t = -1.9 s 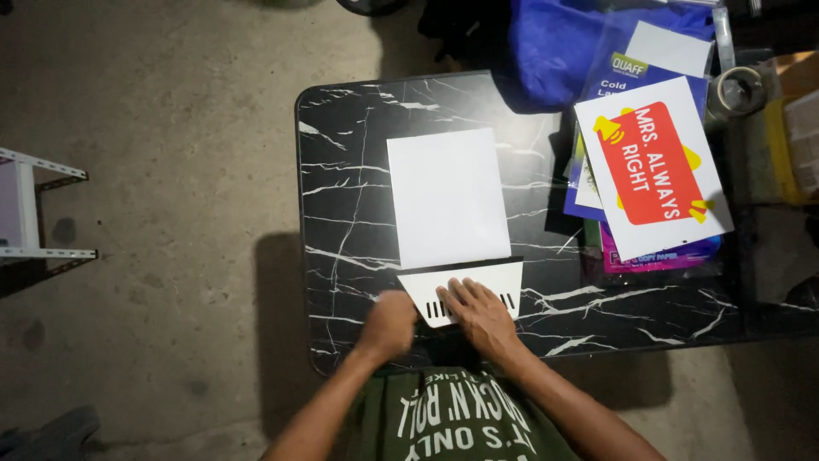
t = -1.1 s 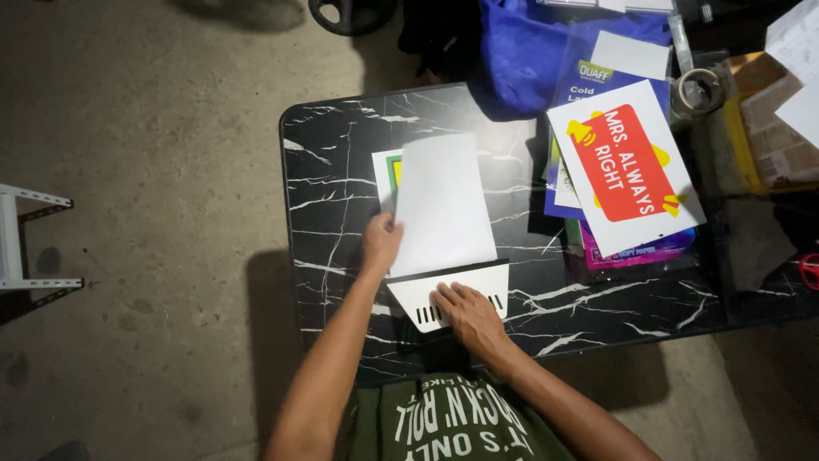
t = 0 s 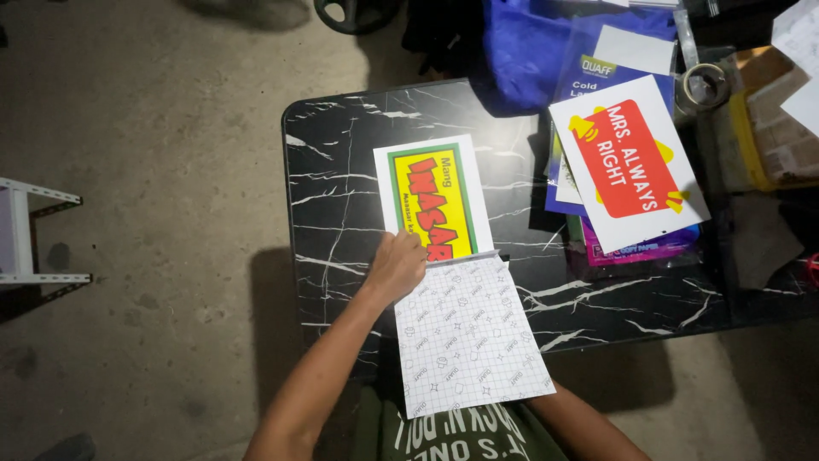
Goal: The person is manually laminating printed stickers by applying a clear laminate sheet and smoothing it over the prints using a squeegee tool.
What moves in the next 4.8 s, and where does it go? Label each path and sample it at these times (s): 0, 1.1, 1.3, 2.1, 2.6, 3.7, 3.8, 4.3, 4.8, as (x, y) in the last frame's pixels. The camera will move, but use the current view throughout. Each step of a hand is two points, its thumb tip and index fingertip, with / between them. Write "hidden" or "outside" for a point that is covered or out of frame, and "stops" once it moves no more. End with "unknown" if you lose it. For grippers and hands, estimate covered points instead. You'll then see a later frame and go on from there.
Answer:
white slotted squeegee: hidden hidden hidden hidden (498, 233) (445, 273) (446, 279) (444, 263) (435, 228)
laminate sheet with white grid backing: (470, 333) (458, 313) (458, 314) (454, 275) (431, 203) (423, 186) (422, 191) (419, 173) (427, 135)
left hand: (422, 258)/(421, 261) (420, 319)/(424, 311) (421, 314)/(430, 310) (425, 316)/(430, 310) (457, 335)/(443, 300) (450, 351)/(441, 337) (444, 350)/(436, 341) (446, 339)/(443, 320) (442, 346)/(437, 328)
right hand: (488, 323)/(478, 298) (485, 363)/(479, 333) (489, 376)/(486, 345) (439, 270)/(439, 239) (444, 262)/(443, 237) (435, 291)/(425, 260) (436, 286)/(424, 260) (426, 287)/(421, 246) (417, 258)/(412, 221)

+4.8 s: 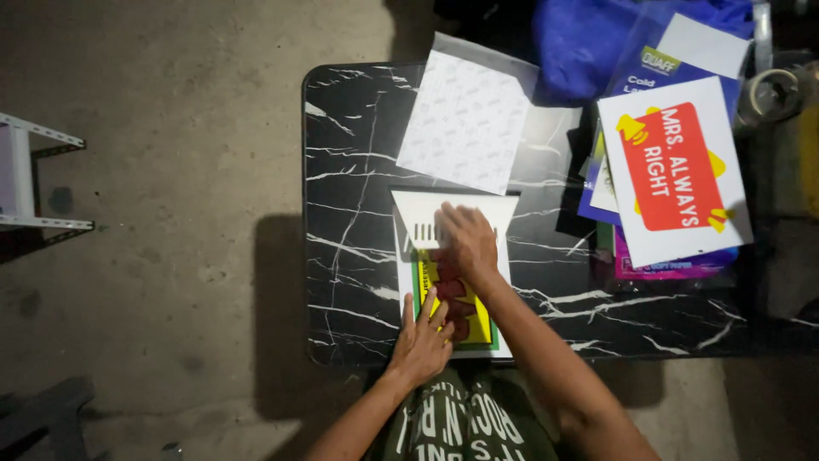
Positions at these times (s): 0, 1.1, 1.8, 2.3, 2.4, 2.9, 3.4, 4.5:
white slotted squeegee: (454, 218) (523, 305) (523, 309) (516, 314) stops
yellow Mang Inasar print: (453, 284) (453, 284) (453, 284) (453, 284) (453, 284) (453, 284) (453, 284) (464, 300)
laminate sheet with white grid backing: (467, 115) (467, 115) (445, 134) (438, 149) (448, 147) (815, 134) outside outside
left hand: (450, 346)/(445, 326) (420, 224)/(411, 195) (389, 152)/(372, 130) (377, 168)/(364, 146) (378, 181)/(363, 162) (676, 170)/(652, 143) outside/(802, 127) (462, 304)/(454, 290)
right hand: (435, 251)/(437, 211) (534, 330)/(517, 291) (539, 337)/(530, 303) (770, 309)/(818, 306) outside outside outside (788, 321)/(785, 316)

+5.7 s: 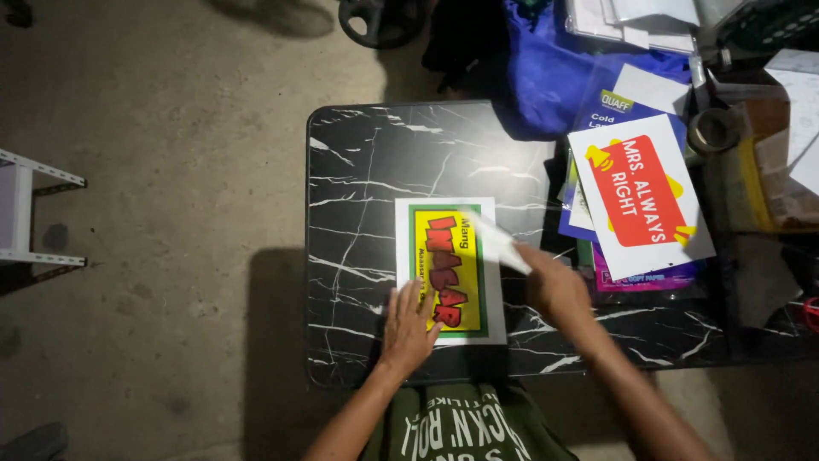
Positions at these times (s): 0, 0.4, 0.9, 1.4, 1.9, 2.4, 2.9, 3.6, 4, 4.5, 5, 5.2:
white slotted squeegee: (496, 243) (455, 319) (442, 236) (486, 118) (572, 290) (447, 279) (478, 258) (464, 252) (451, 312) (439, 195) (452, 304) (451, 298)
yellow Mang Inasar print: (449, 271) (446, 262) (444, 267) (451, 263) (463, 260) (452, 263) (441, 276) (442, 251) (441, 245) (442, 249) (434, 240) (436, 242)
left hand: (443, 323)/(430, 288) (444, 347)/(444, 328) (440, 342)/(436, 320) (451, 338)/(443, 323) (426, 245)/(427, 217) (415, 323)/(403, 288) (412, 333)/(392, 287) (434, 352)/(424, 322) (441, 353)/(446, 342) (446, 347)/(438, 314) (444, 342)/(437, 310) (442, 347)/(440, 331)
right hand: (532, 275)/(516, 250) (458, 335)/(438, 306) (441, 259)/(426, 222) (496, 152)/(487, 134) (584, 285)/(584, 288) (446, 272)/(457, 256) (484, 247)/(501, 227) (486, 280)/(468, 249) (449, 335)/(431, 307) (437, 209)/(424, 185) (445, 330)/(429, 290) (449, 322)/(431, 288)

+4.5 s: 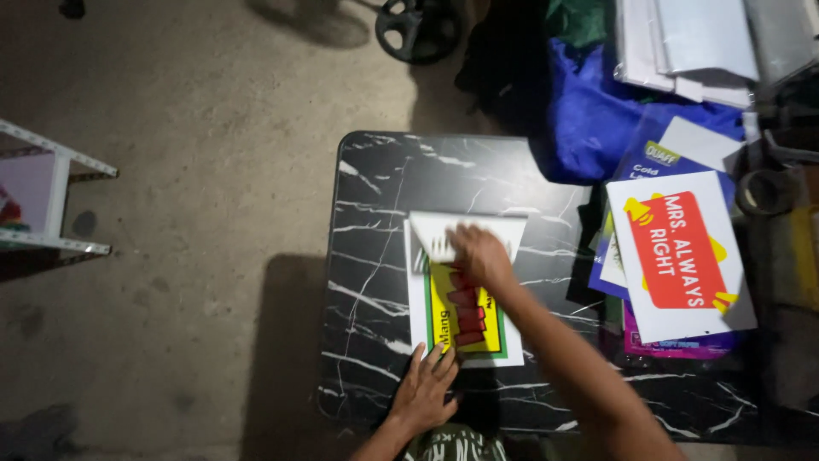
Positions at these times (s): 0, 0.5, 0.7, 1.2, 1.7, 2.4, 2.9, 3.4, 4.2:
white slotted squeegee: (465, 238) (469, 354) (467, 347) (449, 223) (592, 256) (553, 346) (552, 364) (598, 397) (573, 377)
yellow Mang Inasar print: (463, 295) (456, 284) (456, 285) (459, 287) (434, 329) (428, 319) (411, 293) outside outside
left hand: (459, 401)/(454, 364) (458, 395)/(453, 359) (454, 400)/(453, 380) (455, 387)/(446, 355) (432, 378)/(430, 346) (385, 344)/(360, 303) (362, 339)/(362, 321) (592, 397)/(589, 369) (565, 369)/(556, 352)
right hand: (461, 254)/(451, 229) (461, 386)/(448, 341) (465, 376)/(450, 338) (447, 228)/(434, 212) (599, 276)/(594, 261) (560, 341)/(560, 338) (571, 354)/(591, 332) outside outside

